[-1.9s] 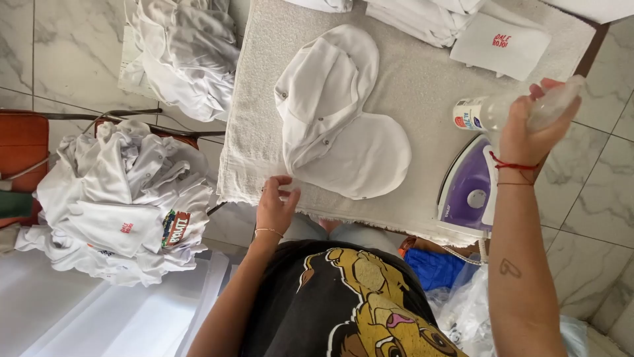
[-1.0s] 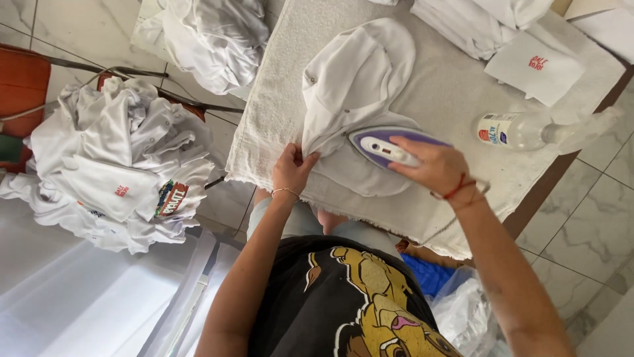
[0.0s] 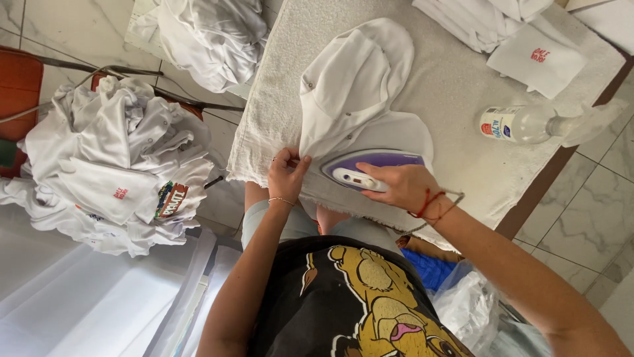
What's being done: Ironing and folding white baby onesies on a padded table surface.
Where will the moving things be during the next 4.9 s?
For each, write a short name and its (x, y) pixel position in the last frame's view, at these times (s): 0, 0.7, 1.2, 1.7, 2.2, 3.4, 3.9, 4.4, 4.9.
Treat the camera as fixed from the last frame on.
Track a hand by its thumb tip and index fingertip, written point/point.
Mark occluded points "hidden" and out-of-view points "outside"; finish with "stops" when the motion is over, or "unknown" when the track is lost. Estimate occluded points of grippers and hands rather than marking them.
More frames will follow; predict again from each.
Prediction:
purple and white iron: (371, 171) (367, 169) (432, 155) (412, 186) (417, 193) (398, 169) (397, 165) (405, 164) (385, 160)
left hand: (310, 158)/(302, 160) (309, 157)/(303, 160) (313, 156)/(307, 159) (341, 179)/(350, 179) (346, 189)/(348, 195) (311, 171)/(309, 172) stops
right hand: (364, 193)/(359, 166) (349, 185)/(344, 160) (423, 158)/(442, 137) (401, 200)/(411, 177) (406, 210)/(404, 185) (394, 198)/(377, 187) (390, 192)/(375, 184) (403, 198)/(384, 190) (367, 184)/(353, 160)

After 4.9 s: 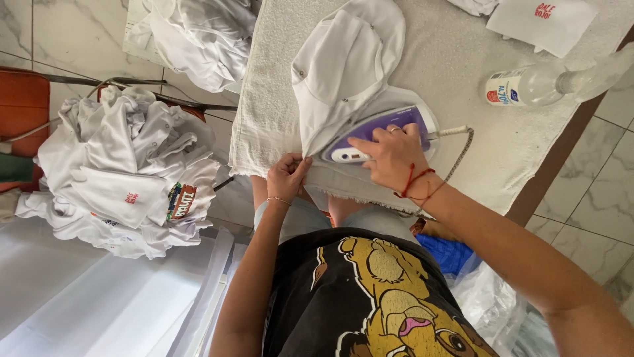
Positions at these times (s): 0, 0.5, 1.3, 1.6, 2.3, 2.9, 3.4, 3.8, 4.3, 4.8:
purple and white iron: (381, 139) (428, 172) (498, 183) (498, 183) (498, 183) (498, 183) (443, 156) (392, 131) (439, 147) (479, 163)
white onesie with teddy bear print: (349, 89) (359, 91) (358, 84) (319, 105) (309, 176) (317, 118) (317, 121) (313, 120) stops
left hand: (308, 159)/(306, 160) (308, 156)/(306, 156) (326, 141)/(319, 142) (292, 121)/(269, 129) (247, 131)/(225, 136) (383, 138)/(397, 117) (381, 97)/(366, 89) (368, 88)/(357, 85) (310, 67)/(312, 57) (271, 91)/(257, 78)
right hand: (366, 165)/(349, 142) (416, 193)/(409, 164) (456, 120)/(487, 85) (349, 79)/(343, 70) (388, 185)/(377, 185) (525, 167)/(555, 163) (437, 153)/(449, 134) (391, 116)/(407, 99) (451, 127)/(469, 117) (397, 131)/(419, 117)

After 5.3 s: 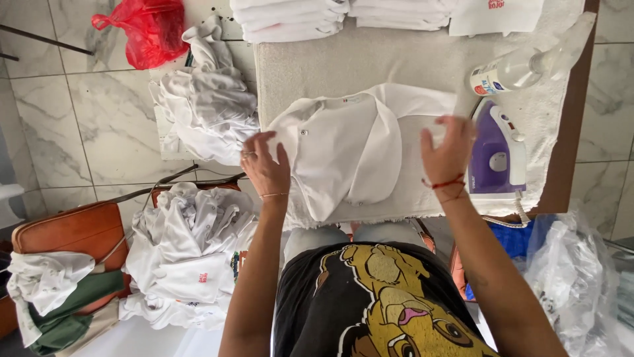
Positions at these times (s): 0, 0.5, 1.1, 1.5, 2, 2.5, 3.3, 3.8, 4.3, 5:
white onesie with teddy bear print: (340, 152) (342, 141) (346, 155) (348, 154) (344, 153) (338, 159) (333, 160) (334, 158) (331, 151) (355, 153)
left hand: (276, 143)/(274, 136) (328, 201)/(328, 195) (338, 182)/(343, 183) (332, 183)/(321, 173) (318, 177)/(308, 184) (318, 145)/(312, 146) (316, 145)/(311, 147) (316, 146)/(314, 149) (270, 156)/(261, 160) (316, 149)/(310, 144)
right hand: (424, 130)/(437, 123) (422, 147)/(429, 147) (376, 170)/(382, 145) (380, 187)/(390, 177) (388, 184)/(384, 177) (324, 149)/(331, 151) (319, 142)/(321, 142) (322, 144)/(322, 143) (359, 143)/(361, 139) (335, 155)/(352, 132)

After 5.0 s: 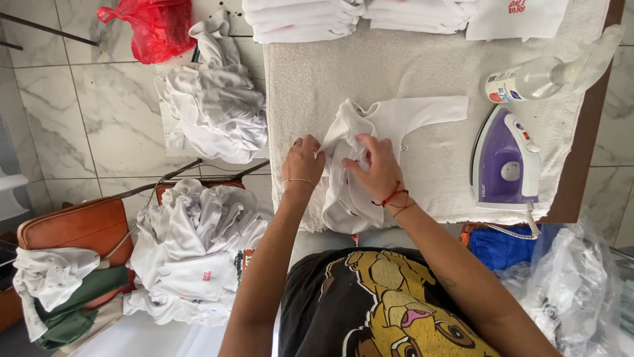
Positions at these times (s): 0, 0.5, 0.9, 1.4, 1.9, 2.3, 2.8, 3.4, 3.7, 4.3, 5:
white onesie with teddy bear print: (363, 161) (353, 157) stops
left hand: (321, 155)/(316, 149) (324, 163)/(309, 166) (304, 193)/(301, 187) (319, 161)/(321, 156) (316, 100)/(305, 98) (377, 147)/(374, 136) (384, 142)/(379, 145) (389, 126)/(390, 132) (385, 124)/(388, 128) (327, 184)/(309, 177) (341, 204)/(343, 208)
right hand: (342, 162)/(359, 139) (380, 155)/(388, 147) (380, 156)/(386, 150) (377, 176)/(389, 170) (382, 130)/(392, 99) (400, 147)/(399, 145) (389, 143)/(388, 139) (396, 143)/(398, 137) (395, 137)/(399, 141) (376, 175)/(389, 176) (350, 216)/(350, 213)

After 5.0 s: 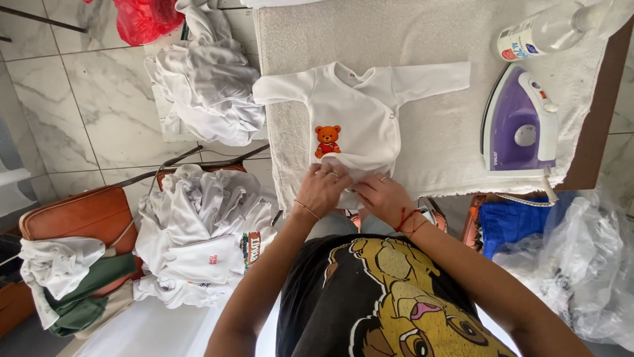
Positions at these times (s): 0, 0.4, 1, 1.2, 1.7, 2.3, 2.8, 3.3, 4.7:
purple and white iron: (522, 124) (522, 124) (522, 124) (522, 124) (522, 124) (522, 124) (522, 124) (522, 124) (433, 88)
left hand: (346, 178)/(348, 182) (346, 201)/(347, 196) (344, 204)/(339, 197) (347, 203)/(343, 197) (343, 199)/(337, 195) (343, 191)/(333, 191) (343, 190)/(332, 189) (341, 186)/(341, 189) (385, 67)/(371, 65)
right hand: (356, 190)/(355, 187) (367, 199)/(367, 198) (357, 209)/(356, 206) (358, 204)/(358, 202) (354, 198)/(357, 190) (353, 194)/(356, 192) (353, 190)/(362, 185) (400, 164)/(406, 164) (430, 77)/(444, 52)

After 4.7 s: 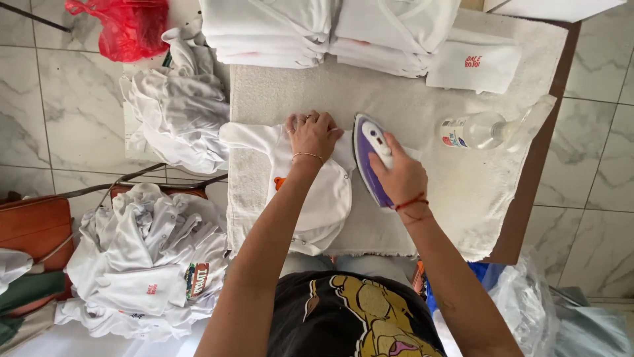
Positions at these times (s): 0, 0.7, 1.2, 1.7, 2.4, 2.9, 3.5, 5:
purple and white iron: (377, 161) (457, 211) (457, 210) (457, 210) (398, 202) (310, 160) (316, 140) (468, 238)
white onesie with teddy bear print: (315, 186) (328, 206) (336, 221) (334, 214) (332, 219) (332, 219) (332, 219) (317, 194)
left hand: (340, 133)/(328, 129) (383, 222)/(379, 218) (309, 163)/(296, 156) (311, 146)/(314, 126) (286, 161)/(264, 134) (257, 167)/(229, 148) (262, 168)/(234, 148) (222, 286)/(231, 262)
right hand: (371, 155)/(386, 135) (462, 204)/(476, 190) (353, 205)/(351, 200) (334, 199)/(326, 194) (390, 198)/(406, 177) (303, 153)/(317, 134) (310, 132)/(323, 113) (456, 223)/(438, 218)

